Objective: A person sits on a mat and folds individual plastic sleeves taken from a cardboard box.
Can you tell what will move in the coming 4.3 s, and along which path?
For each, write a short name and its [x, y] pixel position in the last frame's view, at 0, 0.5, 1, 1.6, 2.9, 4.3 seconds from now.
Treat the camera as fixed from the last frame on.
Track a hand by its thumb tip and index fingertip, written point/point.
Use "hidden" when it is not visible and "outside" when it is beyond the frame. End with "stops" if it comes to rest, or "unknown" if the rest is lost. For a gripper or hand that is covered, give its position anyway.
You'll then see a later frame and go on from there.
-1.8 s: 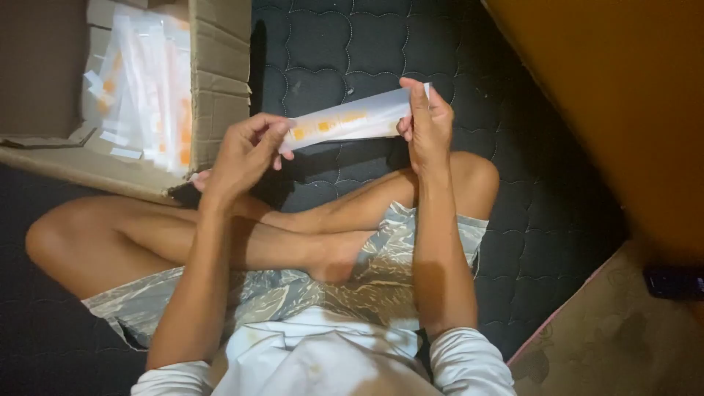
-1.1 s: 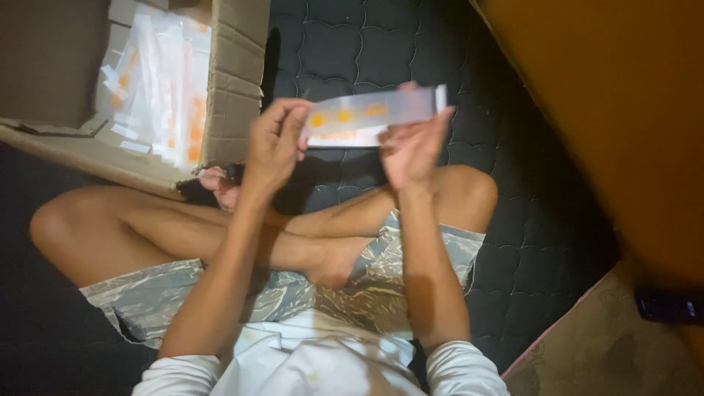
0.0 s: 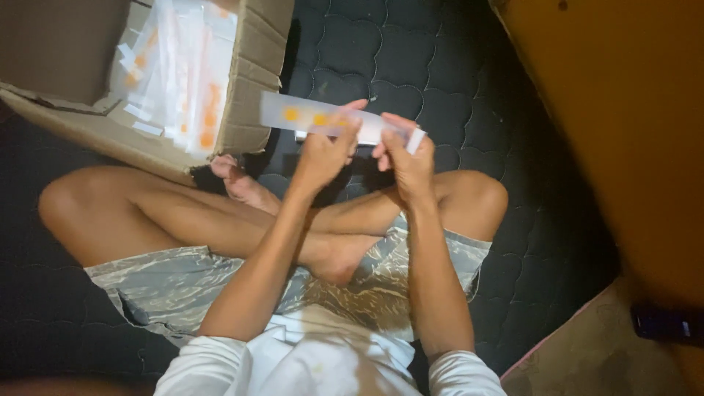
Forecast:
translucent plastic sleeve with orange print: [341, 122] [356, 119] [365, 150] [339, 130] [355, 142] [376, 112]
left hand: [358, 121]/[364, 105] [290, 103]/[314, 98] [348, 108]/[366, 112] [317, 55]/[331, 74] [339, 152]/[346, 155] [320, 123]/[340, 119]
right hand: [384, 131]/[387, 114] [422, 115]/[404, 110] [363, 120]/[353, 145] [356, 166]/[345, 185] [412, 120]/[405, 120] [459, 116]/[418, 120]

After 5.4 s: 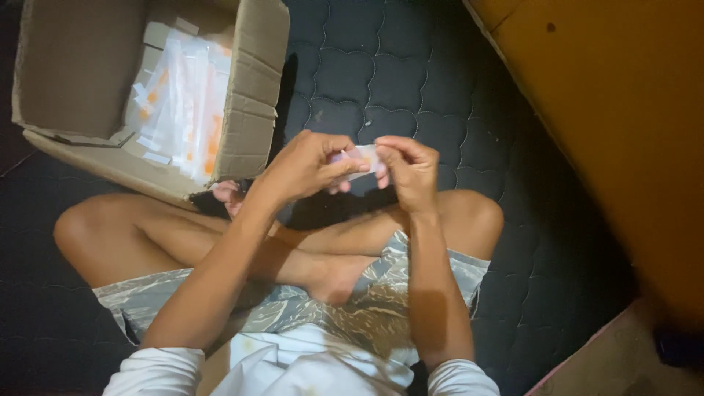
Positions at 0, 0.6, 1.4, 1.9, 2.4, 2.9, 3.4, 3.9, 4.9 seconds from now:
translucent plastic sleeve with orange print: [352, 161] [331, 148] [339, 155] [322, 138] [349, 168] [372, 163] [342, 160] [338, 157] [343, 148]
left hand: [366, 167]/[360, 171] [294, 145]/[289, 135] [336, 152]/[339, 145] [313, 134]/[328, 124] [321, 186]/[330, 180] [317, 178]/[328, 176] [292, 171]/[295, 157] [289, 162]/[292, 157] [278, 153]/[271, 118]
right hand: [380, 147]/[380, 139] [402, 142]/[402, 136] [344, 159]/[342, 153] [351, 158]/[351, 134] [395, 136]/[383, 128] [329, 166]/[323, 159] [401, 139]/[393, 134] [402, 142]/[397, 138] [409, 147]/[422, 123]

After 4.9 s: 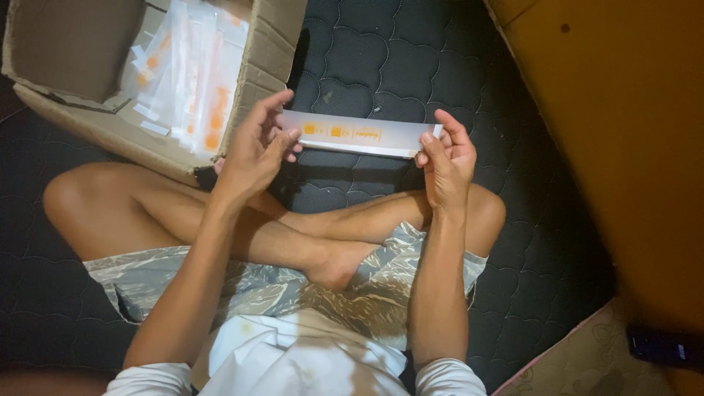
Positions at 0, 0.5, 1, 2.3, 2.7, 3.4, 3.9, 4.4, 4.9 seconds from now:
translucent plastic sleeve with orange print: [359, 132] [374, 135] [367, 138] [360, 143] stops
translucent plastic sleeve with orange print: hidden hidden hidden hidden hidden [213, 49] [350, 126] [368, 175] [354, 155]
left hand: [296, 131]/[291, 95] [298, 128]/[304, 120] [310, 139]/[314, 134] [225, 29]/[237, 15] [255, 118]/[237, 94] [224, 77]/[223, 75] [313, 170]/[306, 160] [330, 185]/[328, 177] [368, 159]/[361, 145]
right hand: [424, 137]/[439, 113] [441, 131]/[445, 132] [430, 147]/[432, 125] [338, 108]/[356, 62] [252, 126]/[280, 53] [249, 119]/[275, 42] [383, 116]/[359, 106] [402, 165]/[398, 148] [380, 144]/[375, 133]

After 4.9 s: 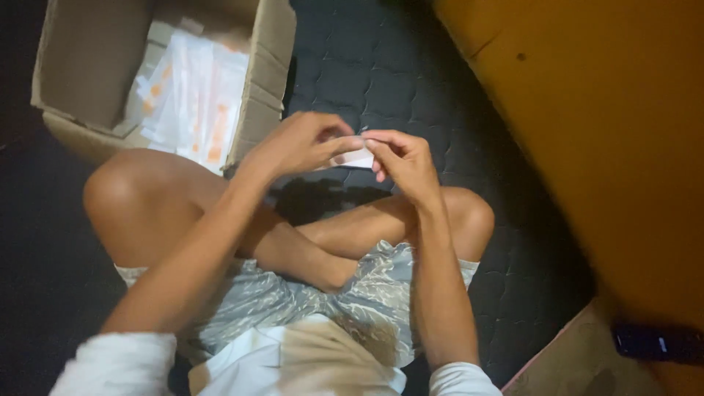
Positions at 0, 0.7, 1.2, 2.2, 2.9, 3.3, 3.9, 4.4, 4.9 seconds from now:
translucent plastic sleeve with orange print: [348, 152] [374, 112] [364, 123] [353, 116] [347, 133] [316, 122] [312, 119] [347, 143] [343, 126]
left hand: [362, 149]/[354, 141] [317, 109]/[321, 114] [314, 122]/[318, 124] [300, 97]/[311, 92] [336, 105]/[355, 97] [270, 56]/[289, 57] [298, 76]/[312, 95] [343, 143]/[342, 143] [302, 118]/[303, 117]
right hand: [370, 143]/[365, 135] [428, 109]/[421, 99] [390, 117]/[378, 110] [402, 130]/[400, 123] [350, 118]/[341, 125] [349, 147]/[343, 163] [322, 164]/[318, 155] [379, 124]/[369, 116] [420, 119]/[409, 113]

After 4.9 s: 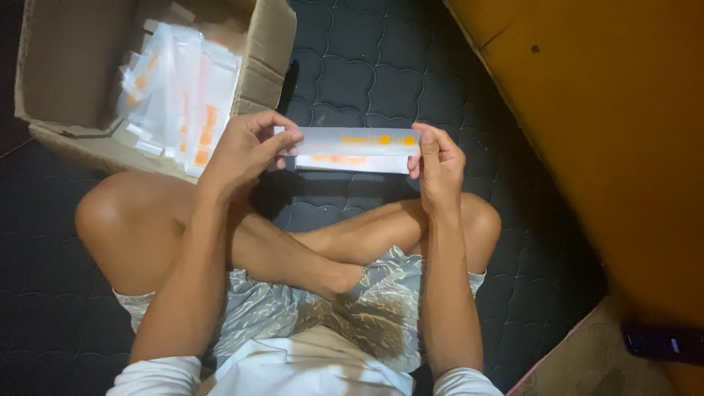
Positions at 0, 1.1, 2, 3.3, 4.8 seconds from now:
translucent plastic sleeve with orange print: [347, 141] [339, 168] [355, 157] [358, 160] [352, 161]
left hand: [301, 136]/[303, 135] [343, 158]/[345, 159] [330, 168]/[336, 157] [308, 147]/[312, 144] [238, 122]/[203, 87]
right hand: [429, 131]/[416, 123] [318, 175]/[312, 173] [411, 120]/[409, 121] [410, 156]/[409, 150] [358, 152]/[352, 122]

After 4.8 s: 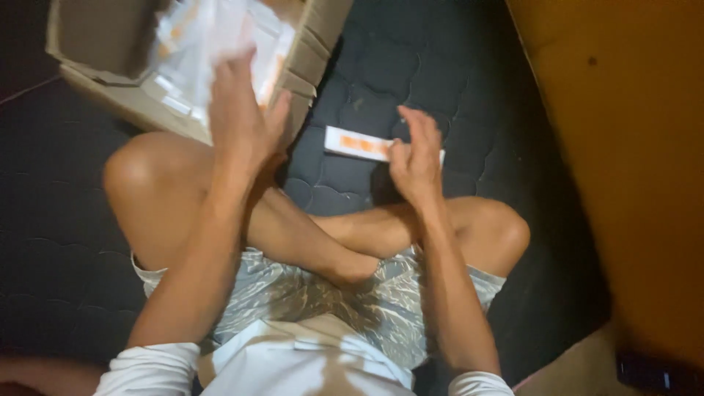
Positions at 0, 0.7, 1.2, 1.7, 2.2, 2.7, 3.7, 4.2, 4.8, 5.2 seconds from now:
translucent plastic sleeve with orange print: hidden hidden hidden [261, 60] [382, 101] [415, 151] [417, 155] [410, 134] [414, 144] [414, 136]
left hand: [284, 93]/[254, 49] [282, 107]/[289, 93] [285, 112]/[262, 104] [268, 89]/[248, 98] [359, 118]/[378, 108] [393, 176]/[395, 115] [408, 166]/[409, 167] [352, 119]/[358, 114] [363, 134]/[369, 130] [346, 121]/[347, 95]
right hand: [401, 143]/[400, 110] [323, 92]/[326, 61] [310, 91]/[335, 43] [299, 88]/[338, 47] [406, 157]/[416, 108] [442, 139]/[440, 129] [454, 142]/[445, 134] [461, 136]/[456, 128] [428, 140]/[420, 128] [455, 143]/[449, 127]

